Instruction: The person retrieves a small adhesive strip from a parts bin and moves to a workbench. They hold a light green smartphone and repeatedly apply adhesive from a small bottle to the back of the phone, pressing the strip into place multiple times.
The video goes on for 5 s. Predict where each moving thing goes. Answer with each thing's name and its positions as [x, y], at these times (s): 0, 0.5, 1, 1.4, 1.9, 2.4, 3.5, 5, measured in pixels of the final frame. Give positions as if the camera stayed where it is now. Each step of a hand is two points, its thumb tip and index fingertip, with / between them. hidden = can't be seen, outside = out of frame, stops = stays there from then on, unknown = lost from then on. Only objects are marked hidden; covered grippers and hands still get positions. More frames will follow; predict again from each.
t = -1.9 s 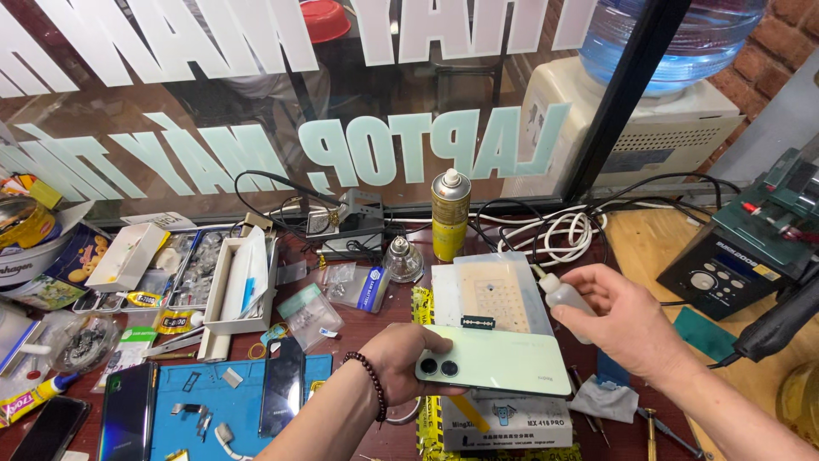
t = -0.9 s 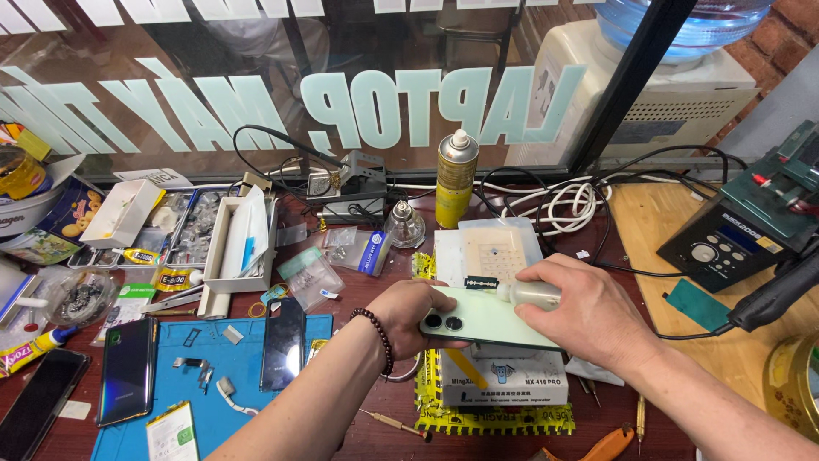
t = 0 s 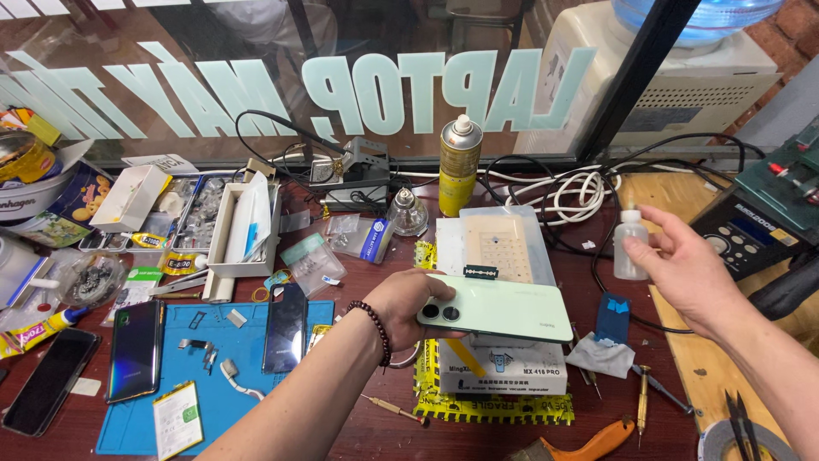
small translucent squeeze bottle: [631, 248] [582, 288] [582, 285] [581, 282] stops
black razor blade: [480, 271] [476, 275] [475, 275] [474, 275] [473, 276] [473, 273] [471, 271] [477, 248]
right hand: [627, 243]/[630, 213] [583, 301]/[595, 259] [492, 274]/[493, 252] [483, 278]/[485, 273] [481, 279]/[485, 274] [475, 276]/[476, 271] [472, 278]/[476, 272] [484, 256]/[486, 249]

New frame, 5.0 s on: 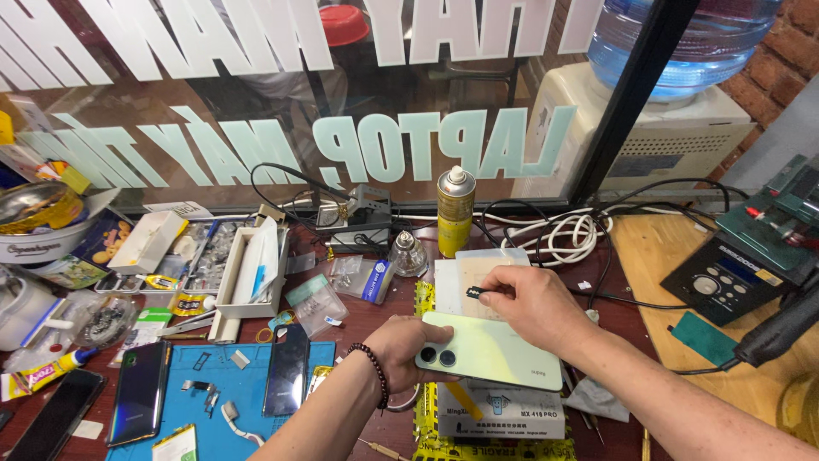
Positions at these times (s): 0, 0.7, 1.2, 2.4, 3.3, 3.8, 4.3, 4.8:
light green smartphone: [490, 351] [504, 362] [504, 361] [491, 361] [490, 359] [498, 359] stops
black razor blade: [481, 293] [460, 313] stops
right hand: [488, 301]/[491, 294] [465, 316]/[468, 312] [463, 314]/[468, 310] [458, 319]/[464, 317] [456, 316]/[460, 312] [470, 318]/[463, 305] [461, 313]/[472, 312] [472, 315]/[466, 286]

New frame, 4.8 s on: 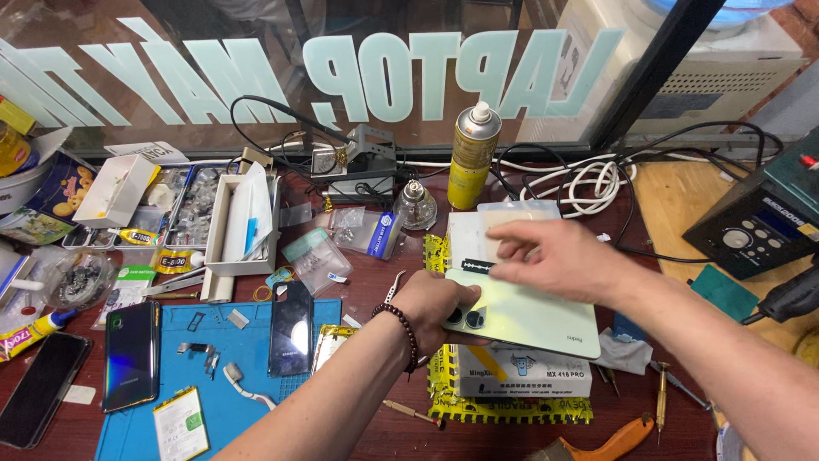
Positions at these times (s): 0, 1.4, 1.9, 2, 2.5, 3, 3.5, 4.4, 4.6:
light green smartphone: [521, 314] [510, 315] [512, 316] [513, 316] [513, 315] [510, 313] [506, 315] [464, 287] [463, 287]
small translucent squeeze bottle: hidden [579, 269] [532, 285] [528, 285] [537, 288] [633, 228] [588, 276] [592, 265] [587, 263]
black razor blade: [477, 266] [471, 265] [472, 265] [472, 265] [473, 265] [471, 266] [466, 268] [415, 259] [415, 260]
left hand: [478, 288]/[481, 292] [469, 287]/[469, 294] [472, 289]/[473, 290] [472, 289]/[473, 290] [472, 287]/[473, 291] [470, 287]/[471, 292] [465, 290]/[464, 295] [420, 282]/[424, 273] [420, 282]/[423, 272]
right hand: [498, 270]/[490, 238] [569, 288]/[575, 250] [525, 298]/[523, 265] [524, 300]/[522, 267] [532, 302]/[531, 270] [638, 233]/[629, 206] [579, 287]/[605, 269] [579, 272]/[580, 244] [577, 270]/[578, 243]

